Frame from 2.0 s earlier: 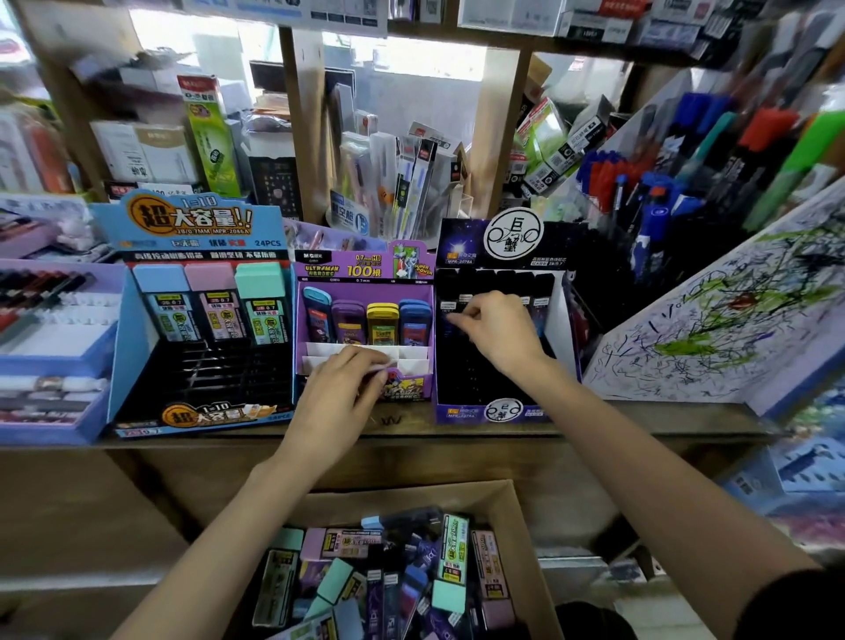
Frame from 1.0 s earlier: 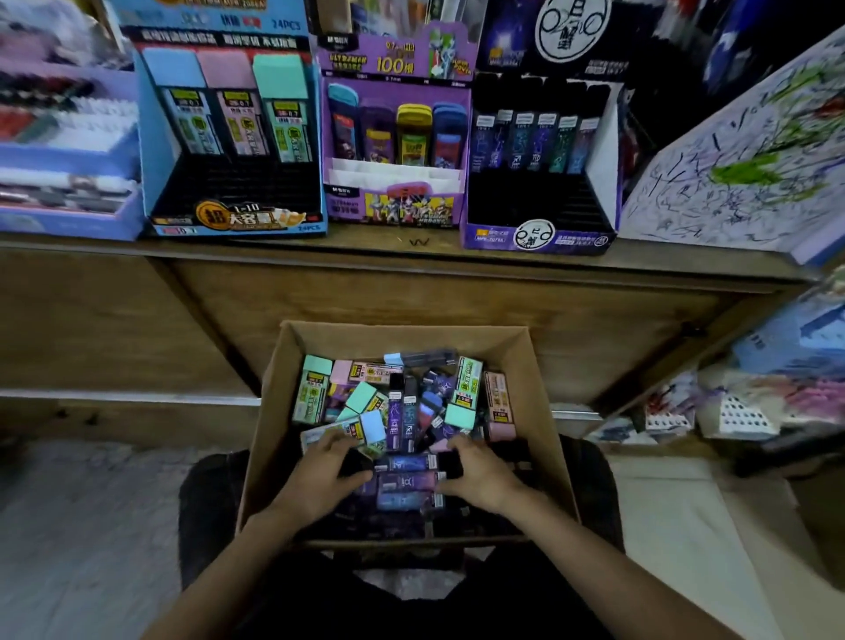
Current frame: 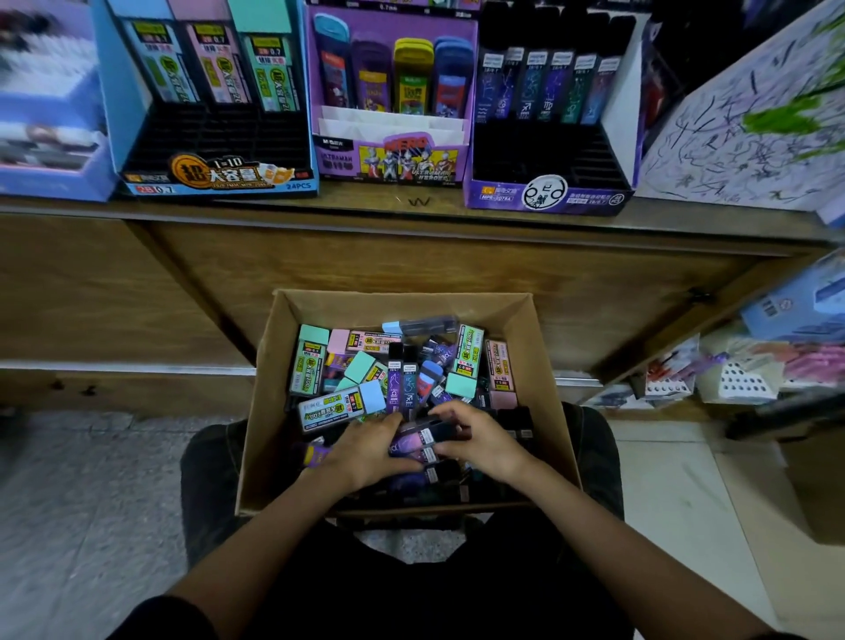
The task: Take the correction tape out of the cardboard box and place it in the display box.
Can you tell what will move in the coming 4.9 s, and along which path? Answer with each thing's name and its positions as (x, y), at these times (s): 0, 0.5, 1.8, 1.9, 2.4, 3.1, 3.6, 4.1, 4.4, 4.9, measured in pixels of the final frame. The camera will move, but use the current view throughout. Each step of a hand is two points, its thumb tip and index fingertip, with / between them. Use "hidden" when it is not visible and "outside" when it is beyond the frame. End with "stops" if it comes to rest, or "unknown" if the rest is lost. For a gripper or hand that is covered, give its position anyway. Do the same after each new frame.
yellow-capped cartoon case: hidden (420, 375) (421, 51) (422, 39) (411, 70) stops
slim light-blue galaxy case: (420, 457) (402, 393) (286, 156) (287, 156) (294, 153) (250, 119) (545, 26) (512, 84) stops
slim pink-purple galaxy case: (417, 439) (384, 392) (267, 189) (268, 189) (271, 176) (222, 145) (305, 125) (354, 138) (391, 137) (481, 122)
slim deep-blue galaxy case: hidden hidden hidden hidden hidden hidden (324, 118) (337, 103) (369, 107) (440, 127)
left hand: (422, 460)/(401, 429) (415, 381)/(423, 375) (301, 163)/(319, 171) (303, 163)/(322, 174) (310, 151)/(325, 157) (263, 123)/(284, 136) (346, 96)/(339, 152) (365, 96)/(383, 145) (402, 97)/(411, 127) (439, 69)/(482, 136)
right hand: (434, 449)/(429, 419) (412, 371)/(417, 361) (432, 27)/outside (432, 19)/outside (420, 48)/(431, 8) (269, 81)/(274, 83) (568, 2)/(573, 1) (524, 65)/(523, 61) (526, 68)/(532, 80) (503, 63)/(500, 83)

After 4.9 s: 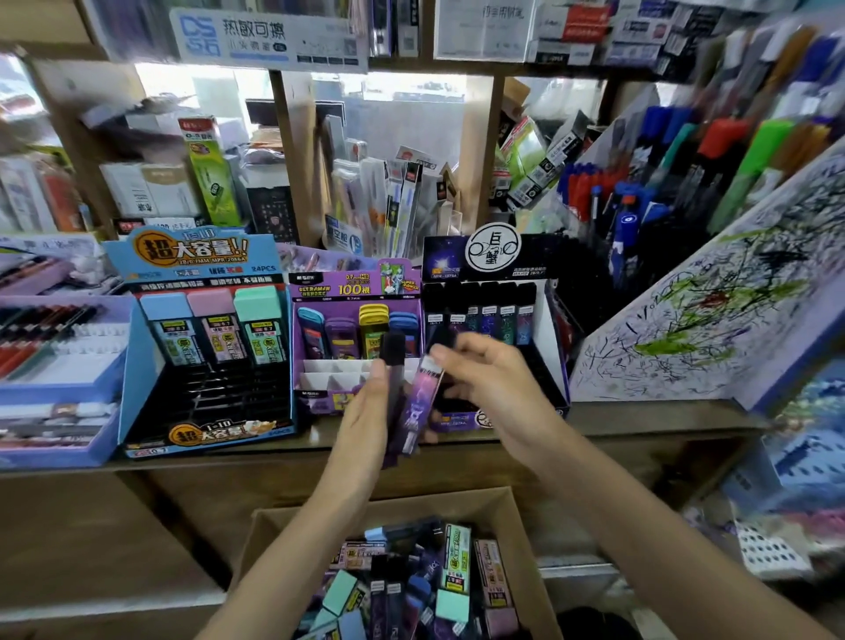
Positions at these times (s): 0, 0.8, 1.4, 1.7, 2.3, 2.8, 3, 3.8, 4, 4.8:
slim pink-purple galaxy case: (421, 395) (476, 332) stops
slim deep-blue galaxy case: (392, 392) (387, 390) (437, 377) (500, 320) (495, 331) stops
left hand: (385, 362)/(427, 395) (392, 390)/(393, 377) (443, 378)/(435, 366) (442, 373)/(425, 345) (418, 398)/(395, 370) (434, 364)/(434, 339) (477, 326)/(482, 283) (453, 425)/(454, 405) (388, 570)/(385, 545) outside
right hand: (432, 352)/(432, 365) (476, 312)/(473, 308) (456, 325)/(453, 334) (512, 284)/(513, 281) (504, 305)/(501, 301) (510, 287)/(516, 293) (522, 324)/(503, 281) (506, 376)/(491, 355) (470, 547)/(456, 531) outside

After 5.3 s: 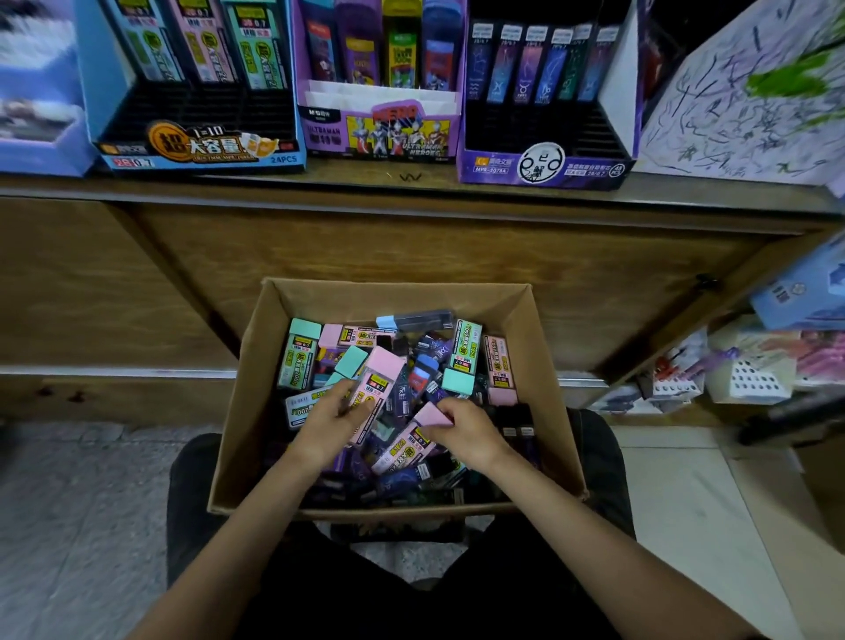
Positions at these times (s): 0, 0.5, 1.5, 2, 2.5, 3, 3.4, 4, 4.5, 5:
wide pink-capped case: (411, 442) (473, 278) outside outside outside outside stops
wide pink-capped case: (370, 392) (397, 279) (95, 65) outside (21, 55) outside outside (180, 17) (190, 30) (190, 30)
wide light-blue-capped case: (312, 405) (312, 405) (312, 405) (312, 405) (312, 405) (312, 405) (312, 405) (312, 405) (312, 405) (341, 395)
left hand: (371, 401)/(375, 391) (390, 289)/(403, 288) (108, 87)/(132, 89) outside/(29, 87) (29, 68)/(51, 68) (119, 82)/(68, 38) (129, 127)/(104, 106) (128, 126)/(101, 103) (174, 135)/(168, 99) (336, 400)/(330, 374)
right hand: (422, 429)/(432, 430) (484, 261)/(487, 245) outside outside outside outside outside (206, 11)/outside (265, 23)/(254, 28) (461, 373)/(458, 377)

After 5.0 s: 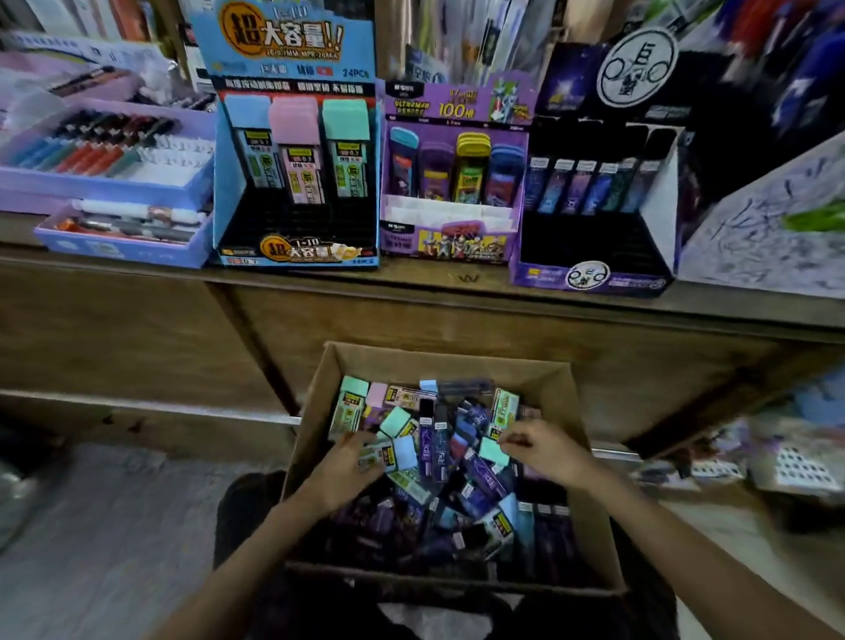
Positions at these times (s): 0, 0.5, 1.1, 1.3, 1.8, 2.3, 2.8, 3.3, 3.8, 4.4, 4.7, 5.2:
wide light-blue-capped case: (383, 457) (379, 455) (366, 441) (376, 447) (425, 418) (441, 445) (466, 355) (388, 278) (391, 286) (402, 296) (409, 294) (471, 283)
slim purple constellation case: (425, 441) (423, 435) (431, 438) (442, 434) (440, 413) (433, 383) (447, 296) (357, 224) (363, 235) (376, 239) (397, 241) (456, 241)
slim teal constellation case: (441, 445) (439, 430) (444, 442) (457, 442) (457, 421) (458, 390) (475, 302) (388, 224) (391, 233) (403, 235) (451, 209) (655, 148)
blue-capped red cartoon case: (461, 441) (457, 439) (453, 438) (467, 440) (464, 449) (487, 418) (579, 293) (538, 135) (503, 166) stops
left hand: (380, 464)/(375, 437) (384, 470)/(364, 448) (372, 442)/(370, 432) (386, 440)/(384, 429) (464, 451)/(447, 414) (464, 412)/(462, 392) (481, 333)/(479, 308) (396, 254)/(400, 234) (398, 263)/(403, 240) (411, 266)/(418, 247) (426, 271)/(433, 255) (481, 271)/(488, 249)
right hand: (501, 449)/(497, 451) (417, 438)/(460, 425) (426, 446)/(431, 438) (437, 442)/(445, 439) (433, 426)/(436, 411) (475, 376)/(459, 379) (590, 253)/(586, 257) (543, 104)/(553, 83) (505, 147)/(515, 123) (402, 196)/(409, 182) (470, 173)/(477, 155) (669, 121)/(682, 105)

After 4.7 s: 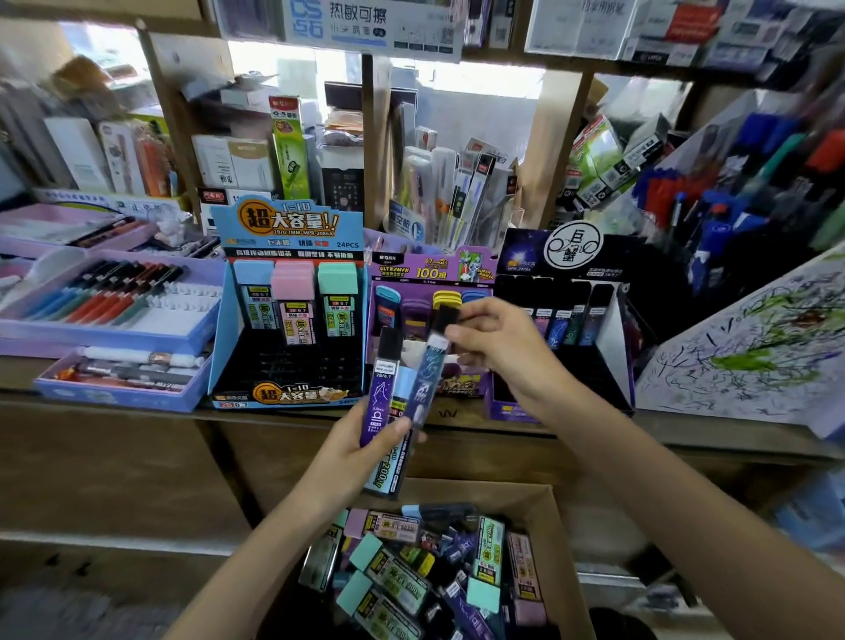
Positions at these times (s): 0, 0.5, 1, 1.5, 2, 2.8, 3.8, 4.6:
wide light-blue-capped case: (392, 442) (443, 429) (456, 426) (472, 425) (493, 443) (455, 436) (403, 397) (254, 285)
slim purple constellation case: (382, 389) (429, 386) (440, 385) (458, 380) (499, 383) (594, 327) hidden hidden
slim teal constellation case: (429, 367) (591, 311) (578, 328) hidden hidden (580, 330) stops
left hand: (408, 421)/(414, 401) (459, 415)/(464, 393) (475, 412)/(478, 396) (491, 408)/(496, 393) (523, 434)/(517, 420) (477, 422)/(483, 414) (421, 384)/(425, 368) (216, 374)/(204, 363)
right hand: (444, 332)/(450, 317) (605, 284)/(612, 276) (593, 304)/(590, 287) (555, 301)/(553, 294) (536, 338)/(540, 336) (600, 300)/(593, 290) (451, 316)/(449, 316) (240, 230)/(246, 232)

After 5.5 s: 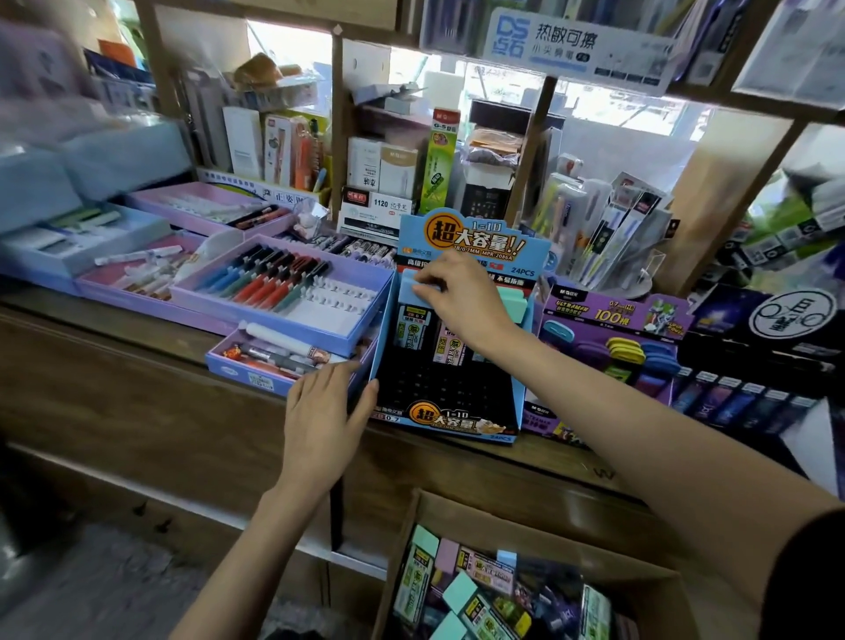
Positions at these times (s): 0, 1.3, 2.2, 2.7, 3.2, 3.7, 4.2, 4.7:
wide mint-capped case: (477, 610) (477, 610) (477, 610) (477, 610) (477, 610) (467, 623) outside outside
wide mint-capped case: (594, 616) (594, 616) (594, 616) (594, 616) (594, 616) outside (547, 624) outside
left hand: (372, 383)/(360, 367) outside/(474, 599) outside outside outside/(486, 618) (469, 615)/(467, 604) (465, 605)/(469, 607) outside/(582, 612)
right hand: (414, 283)/(416, 277) outside/(620, 620) outside outside outside outside/(519, 625) outside/(549, 624) outside/(602, 620)

